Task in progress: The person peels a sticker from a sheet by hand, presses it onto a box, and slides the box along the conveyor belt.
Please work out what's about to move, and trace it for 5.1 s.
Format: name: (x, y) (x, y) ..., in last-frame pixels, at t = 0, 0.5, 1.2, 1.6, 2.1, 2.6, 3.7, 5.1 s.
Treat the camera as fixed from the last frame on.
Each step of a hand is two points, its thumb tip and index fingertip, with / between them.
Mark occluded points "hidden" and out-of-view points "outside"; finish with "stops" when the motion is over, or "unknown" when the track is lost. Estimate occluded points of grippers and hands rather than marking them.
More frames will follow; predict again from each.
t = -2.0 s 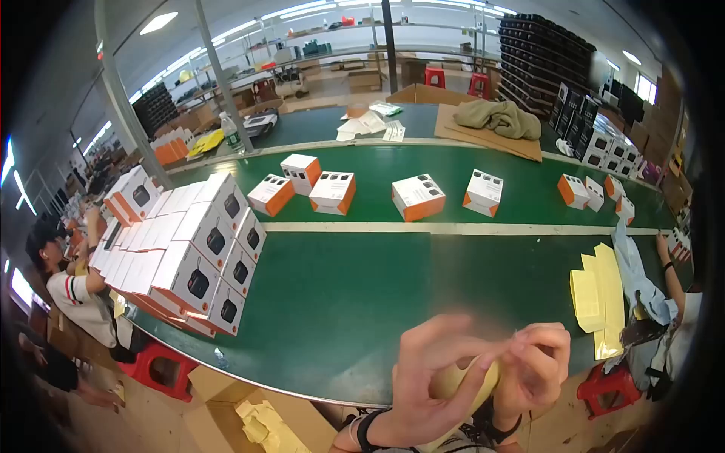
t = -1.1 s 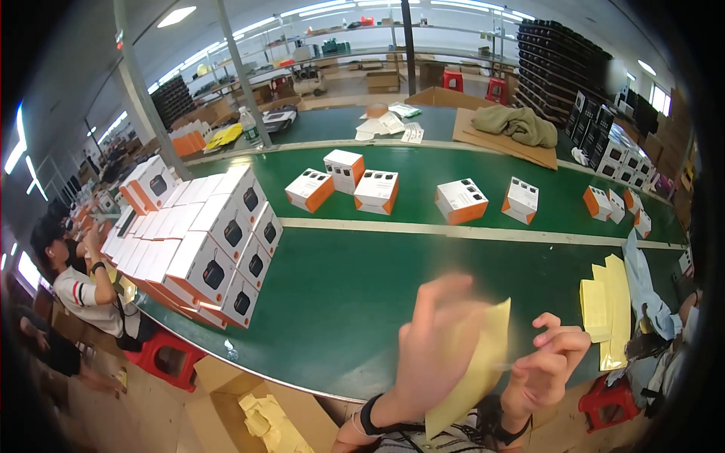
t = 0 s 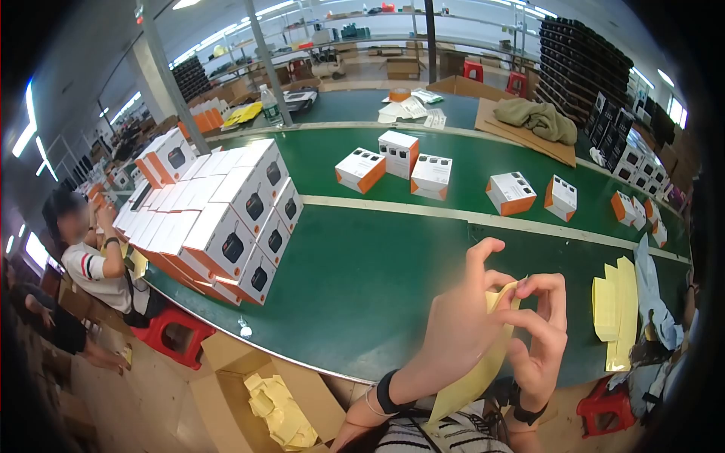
yellow sticker sheet: (481, 357) (464, 354) (391, 334) (446, 389) (440, 390) (441, 388) (354, 355) (438, 315)
white and orange box: (399, 153) (399, 153) (437, 151) (483, 307) (473, 315) (473, 316) (416, 197) (416, 197)
left hand: (511, 295)/(495, 247) (479, 285)/(458, 242) (391, 294)/(382, 245) (461, 346)/(488, 305) (460, 342)/(490, 307) (459, 342)/(487, 305) (346, 302)/(327, 293) (446, 335)/(445, 320)
right hand: (497, 348)/(495, 318) (494, 324)/(502, 310) (455, 177)/(467, 126) (496, 343)/(524, 302) (488, 348)/(498, 327) (487, 339)/(501, 295) (439, 139)/(448, 145) (473, 330)/(467, 318)

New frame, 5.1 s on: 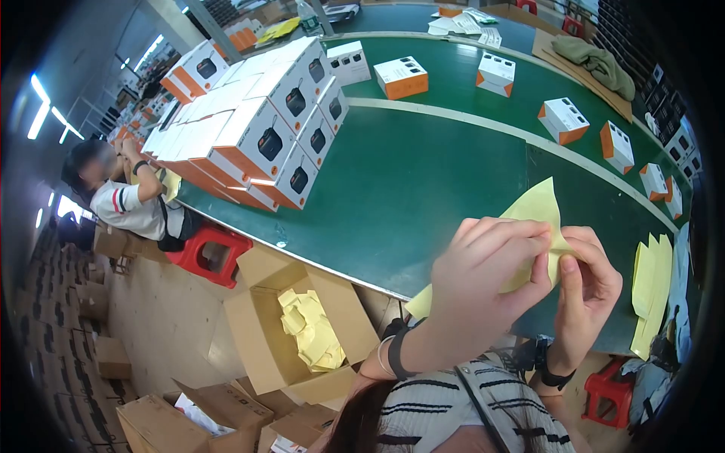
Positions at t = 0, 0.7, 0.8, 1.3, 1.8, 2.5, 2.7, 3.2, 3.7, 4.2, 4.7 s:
yellow sticker sheet: (527, 232) (526, 269) (534, 268) (536, 306) (561, 267) (527, 278) (530, 274) (512, 274) (512, 276) (528, 277) (472, 218)
left hand: (535, 259)/(540, 238) (514, 241)/(518, 214) (524, 236)/(528, 215) (545, 272)/(551, 238) (551, 262)/(570, 188) (537, 252)/(533, 167) (530, 255)/(530, 171) (526, 251)/(519, 176) (521, 247)/(519, 191) (520, 235)/(525, 210) (536, 257)/(542, 227)
right hand: (560, 260)/(557, 243) (575, 249)/(573, 230) (586, 238)/(594, 219) (553, 271)/(572, 248) (553, 298)/(562, 268) (539, 290)/(552, 262) (535, 286)/(547, 257) (536, 271)/(550, 253) (537, 274)/(554, 261) (547, 256)/(549, 236) (545, 260)/(552, 242)

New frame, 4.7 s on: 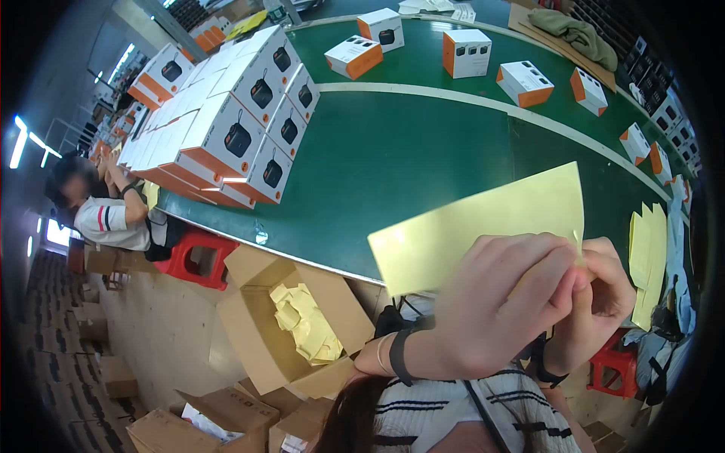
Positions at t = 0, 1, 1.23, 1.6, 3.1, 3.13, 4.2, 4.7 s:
yellow sticker sheet: (481, 224) (515, 212) (501, 230) (479, 237) (479, 237) (479, 237) (479, 237) (486, 217)
white and orange box: (467, 53) (467, 53) (467, 53) (503, 53) (453, 113) (453, 114) (525, 112) (634, 136)
white and orange box: (381, 29) (381, 29) (381, 29) (381, 29) (381, 29) (381, 29) (381, 29) (510, 42)
left hand: (558, 274)/(571, 246) (532, 239)/(540, 214) (454, 162)/(455, 139) (433, 111)/(433, 90) (459, 156)/(472, 138) (459, 156)/(472, 138) (478, 223)/(480, 169) (468, 248)/(462, 202)
right hand: (566, 274)/(574, 254) (579, 241)/(581, 230) (565, 177)/(564, 175) (522, 77)/(500, 35) (494, 164)/(495, 156) (493, 164)/(494, 155) (538, 93)/(524, 89) (494, 37)/(505, 22)

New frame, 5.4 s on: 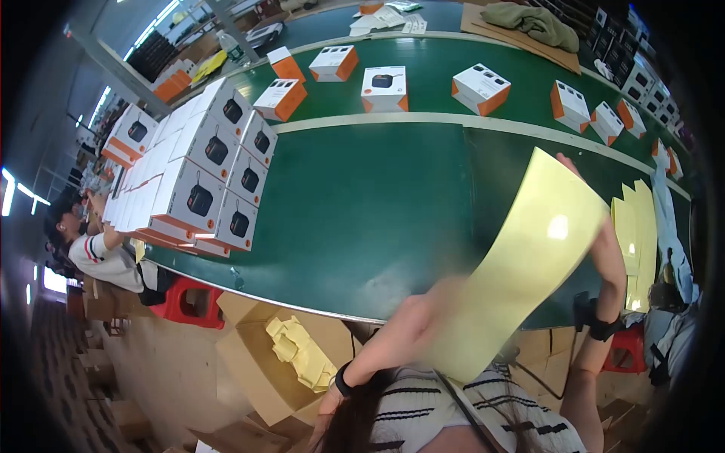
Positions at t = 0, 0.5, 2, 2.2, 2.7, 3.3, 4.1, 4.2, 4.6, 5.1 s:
yellow sticker sheet: (523, 260) (519, 292) (556, 301) (542, 309) (548, 289) (572, 284) (571, 287) (571, 287) (569, 295) (579, 144)
white and orange box: (507, 103) (555, 218) (555, 218) (555, 218) (562, 198) (589, 177) (590, 171) (591, 172) (598, 167) (561, 104)
left hand: (453, 311)/(467, 277) (480, 287)/(500, 247) (543, 277)/(558, 264) (527, 224)/(539, 216) (515, 199)/(515, 192) (543, 209)/(547, 198) (541, 230)/(547, 217) (538, 222)/(544, 209) (531, 225)/(539, 220) (527, 188)/(557, 141)
right hand: (588, 237)/(560, 173) (562, 257)/(558, 253) (561, 290)/(566, 278) (577, 289)/(578, 278) (561, 247)/(557, 241) (568, 243)/(563, 239) (568, 244)/(563, 240) (568, 245)/(562, 241) (562, 250)/(560, 242) (610, 88)/(609, 85)

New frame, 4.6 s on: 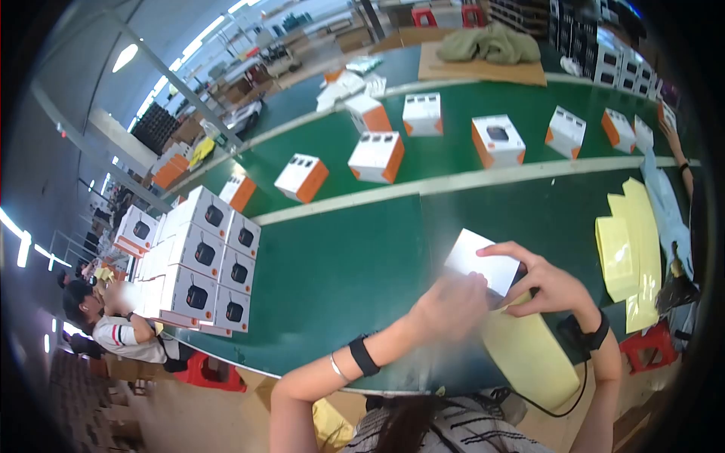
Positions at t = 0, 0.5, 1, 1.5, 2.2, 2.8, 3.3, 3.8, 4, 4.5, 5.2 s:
yellow sticker sheet: (529, 353) (528, 187) (490, 140) (387, 164) (418, 375) (430, 439) outside (411, 409) (395, 396) (424, 388) (406, 406)
white and orange box: (481, 266) (442, 196) (471, 256) stops
white and orange box: (368, 113) (368, 113) (381, 106) (400, 95) (417, 349) (400, 394) (400, 394) (449, 281) (444, 302) (441, 349) (429, 335)
left hand: (470, 297)/(478, 291) (479, 250)/(499, 196) (412, 139)/(409, 106) (319, 345)/(322, 322) (416, 361)/(433, 344) (431, 442)/(418, 418) (416, 452)/(423, 449) (388, 411)/(379, 393) (383, 385)/(379, 350) (413, 386)/(410, 347) (397, 408)/(379, 378)
right hand: (511, 315)/(505, 309) (552, 111)/(551, 107) (486, 70)/(486, 67) (404, 111)/(402, 106) (453, 361)/(448, 356) outside/(506, 379) outside/(499, 443) (456, 286)/(438, 216) (456, 312)/(443, 255) (468, 352)/(458, 328) (459, 365)/(449, 330)

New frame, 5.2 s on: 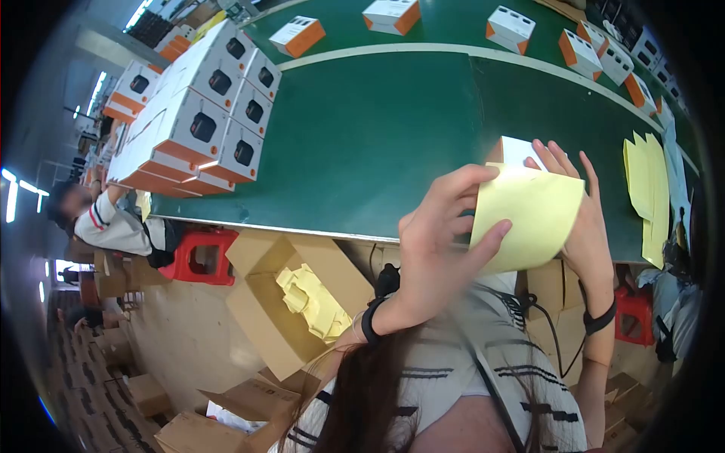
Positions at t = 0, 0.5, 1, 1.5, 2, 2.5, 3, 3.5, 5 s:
yellow sticker sheet: (523, 217) (541, 247) (545, 270) (566, 234) (575, 240) (580, 234) (563, 232) (531, 272) (518, 262)
white and orange box: (515, 156) (526, 170) stops
left hand: (505, 226)/(492, 171) (520, 238)/(531, 200) (530, 256)/(536, 235) (531, 256)/(548, 229) (523, 267)/(557, 235) (534, 270)/(562, 238) (526, 258)/(548, 234) (529, 237)/(536, 233) (517, 224)/(523, 225)
right hand: (538, 205)/(529, 160) (536, 255)/(548, 197) (543, 258)/(558, 231) (553, 248)/(564, 230) (552, 258)/(565, 253) (550, 261)/(563, 259) (541, 257)/(553, 242) (532, 261)/(541, 236) (531, 253)/(528, 223)

